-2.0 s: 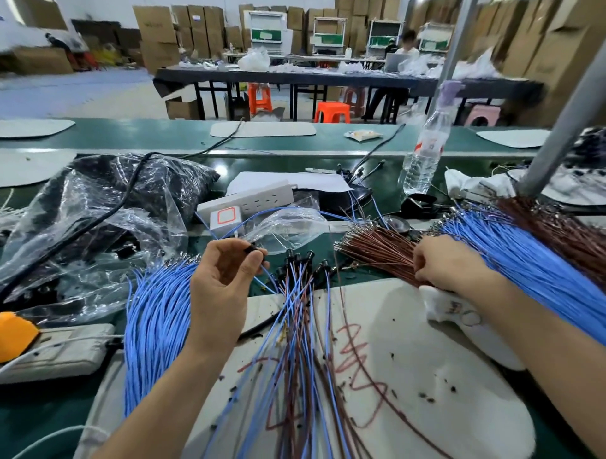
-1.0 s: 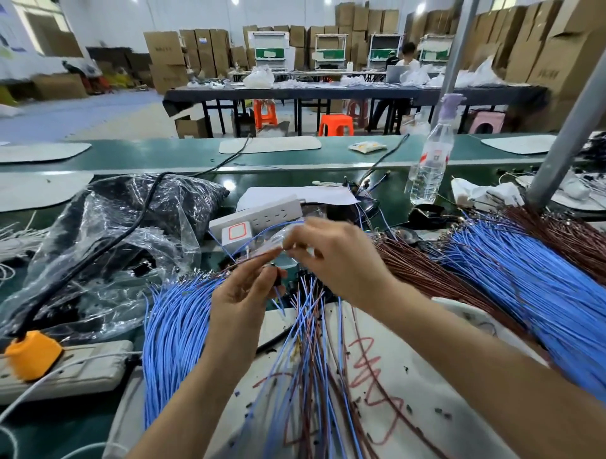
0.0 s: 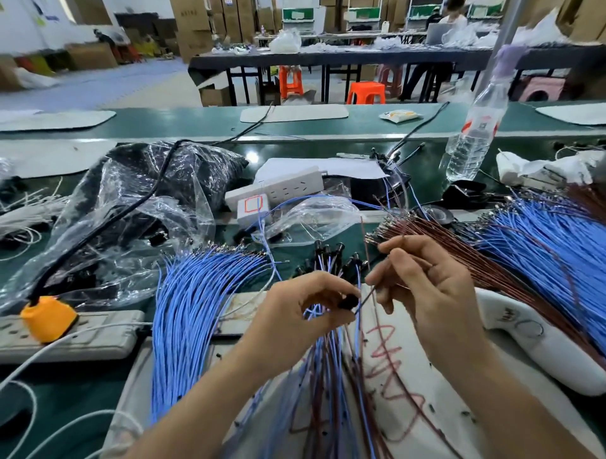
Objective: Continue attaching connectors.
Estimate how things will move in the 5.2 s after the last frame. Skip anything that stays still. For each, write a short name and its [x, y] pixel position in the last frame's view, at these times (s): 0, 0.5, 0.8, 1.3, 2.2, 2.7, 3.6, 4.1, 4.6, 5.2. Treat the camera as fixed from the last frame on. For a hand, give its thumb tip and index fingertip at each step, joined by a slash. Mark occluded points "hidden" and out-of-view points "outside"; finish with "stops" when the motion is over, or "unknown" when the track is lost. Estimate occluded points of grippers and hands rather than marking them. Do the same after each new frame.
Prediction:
black connector with blue wire: [347, 302] [342, 301] [342, 301] [337, 293] [327, 292] [332, 300] [330, 290] [335, 298] [346, 290] [255, 233]
single brown wire: [388, 272] [409, 255] [424, 244] [400, 256] [408, 260] [445, 262] [433, 268] [451, 257] [447, 290] [344, 338]
left hand: [349, 317]/[358, 292] [347, 313]/[357, 290] [346, 312]/[356, 290] [342, 301]/[352, 280] [333, 302]/[344, 287] [342, 309]/[345, 293] [339, 295]/[353, 277] [352, 303]/[357, 286] [347, 303]/[349, 282] [263, 242]/[251, 227]
right hand: [396, 253]/[382, 254] [421, 245]/[410, 248] [429, 241]/[417, 246] [350, 281]/[348, 279] [409, 262]/[386, 239] [412, 249]/[381, 268] [381, 267]/[372, 273] [358, 289]/[359, 303] [355, 282]/[356, 306] [347, 360]/[361, 358]

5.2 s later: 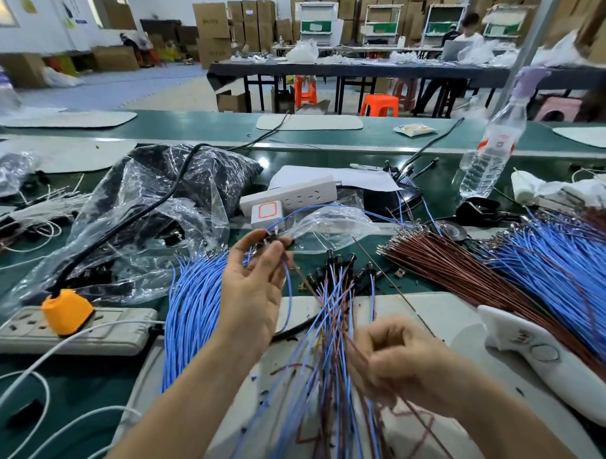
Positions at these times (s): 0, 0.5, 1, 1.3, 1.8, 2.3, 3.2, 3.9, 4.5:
black connector with blue wire: [271, 238] [314, 258] [312, 261] [300, 248] [355, 290] [365, 303] [365, 314] stops
single brown wire: [355, 348] [345, 349] [344, 337] [364, 338] [389, 382] [390, 386] [445, 358] [450, 363] [445, 354]
left hand: [278, 248]/[268, 232] [312, 269]/[317, 253] [316, 272]/[316, 254] [312, 260]/[303, 238] [358, 304]/[365, 272] [367, 314]/[368, 291] [368, 322]/[367, 303] [372, 322]/[368, 303] [377, 320]/[371, 303]
right hand: [359, 370]/[373, 369] [343, 338]/[350, 350] [334, 335]/[348, 340] [345, 324]/[357, 327] [349, 305]/[355, 311] [346, 312]/[355, 315] [347, 314]/[353, 312] [352, 311]/[359, 315] [349, 316]/[357, 317]

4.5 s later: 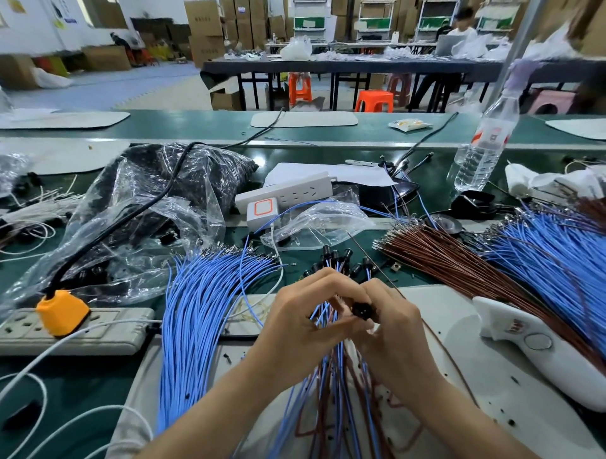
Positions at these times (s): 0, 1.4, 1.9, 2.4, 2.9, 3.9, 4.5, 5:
black connector with blue wire: [362, 309] [295, 248] [310, 255] [335, 276] [342, 289] [349, 304] [351, 295] [350, 292]
single brown wire: [441, 345] [339, 332] [386, 314] hidden hidden hidden hidden hidden
small metal insert: hidden hidden [309, 225] [349, 273] [353, 285] hidden [365, 294] [387, 284]
left hand: [374, 314]/[367, 297] [305, 254]/[305, 245] [318, 265]/[320, 248] [337, 284]/[338, 266] [344, 296]/[349, 281] [358, 312]/[355, 302] [353, 298]/[356, 288] [356, 300]/[360, 287]
right hand: [347, 311]/[355, 312] [299, 223]/[303, 226] [308, 227]/[307, 224] [354, 282]/[354, 269] [354, 289]/[357, 284] [356, 295]/[362, 311] [372, 286]/[333, 292] [369, 285]/[331, 298]

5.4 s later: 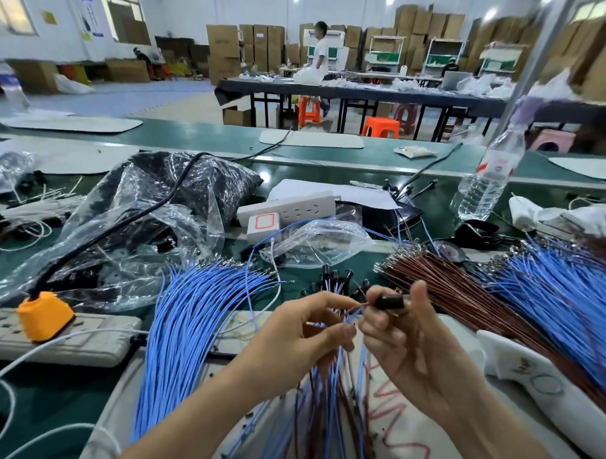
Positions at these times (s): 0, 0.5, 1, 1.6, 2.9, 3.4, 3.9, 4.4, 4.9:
black connector with blue wire: [389, 302] [458, 264] [361, 292] [374, 290] [368, 286] stops
left hand: [355, 331]/[362, 315] [355, 337]/[387, 298] [357, 363]/[356, 306] [356, 364]/[368, 323] [164, 252]/[177, 256] [161, 241]/[159, 252] [345, 280]/[337, 302] [235, 296]/[236, 297] [214, 291]/[226, 287]
right hand: [416, 281]/[364, 295] [466, 257]/[442, 257] [358, 292]/[363, 277] [385, 297]/[386, 295] [382, 310]/[378, 308] [384, 311]/[378, 309] [383, 315]/[376, 314] [385, 316]/[375, 312] [387, 300]/[377, 298]

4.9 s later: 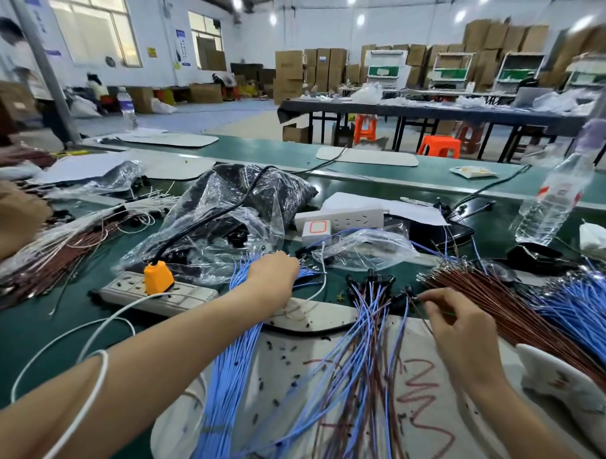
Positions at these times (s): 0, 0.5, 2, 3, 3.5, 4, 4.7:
small black connector: hidden hidden hidden hidden [370, 300] [374, 307] [374, 313]
single blue wire: hidden hidden [327, 265] [455, 286] [465, 288] [464, 295] [469, 310]
left hand: [273, 279]/[283, 277] [277, 286]/[278, 278] [283, 345]/[265, 353] [385, 302]/[395, 300] [375, 311]/[381, 298] [377, 316]/[385, 302] [382, 321]/[388, 308]
right hand: [425, 304]/[415, 299] [315, 296]/[304, 300] [387, 234]/[378, 241] [431, 285]/[412, 291] [479, 275]/[445, 278] [467, 275]/[436, 280] [434, 290]/[402, 297]

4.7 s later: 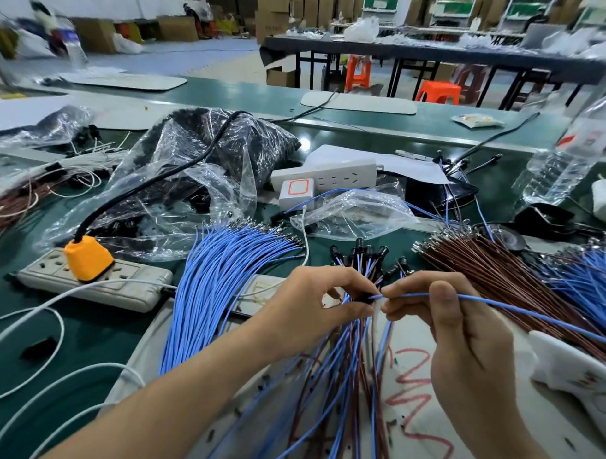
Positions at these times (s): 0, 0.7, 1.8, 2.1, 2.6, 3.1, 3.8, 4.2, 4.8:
small black connector: [363, 298] [365, 298] [386, 303] [383, 298] [506, 263] [393, 300] [389, 301] stops
single blue wire: [488, 302] [498, 293] [508, 314] [512, 300] [378, 226] [320, 249] [327, 254] [330, 254] [332, 254]
left hand: [372, 308]/[379, 292] [372, 307]/[383, 289] [368, 313]/[375, 304] [356, 303]/[368, 308] [268, 222]/[254, 213] [372, 297]/[383, 289] [369, 300]/[380, 294] [376, 308]/[380, 299] [380, 305]/[384, 297]
right hand: [446, 280]/[400, 286] [427, 276]/[396, 284] [391, 290]/[379, 310] [390, 297]/[388, 295] [519, 253]/[524, 259] [380, 305]/[392, 286] [373, 308]/[383, 294] [378, 306]/[384, 295] [382, 309]/[387, 296]

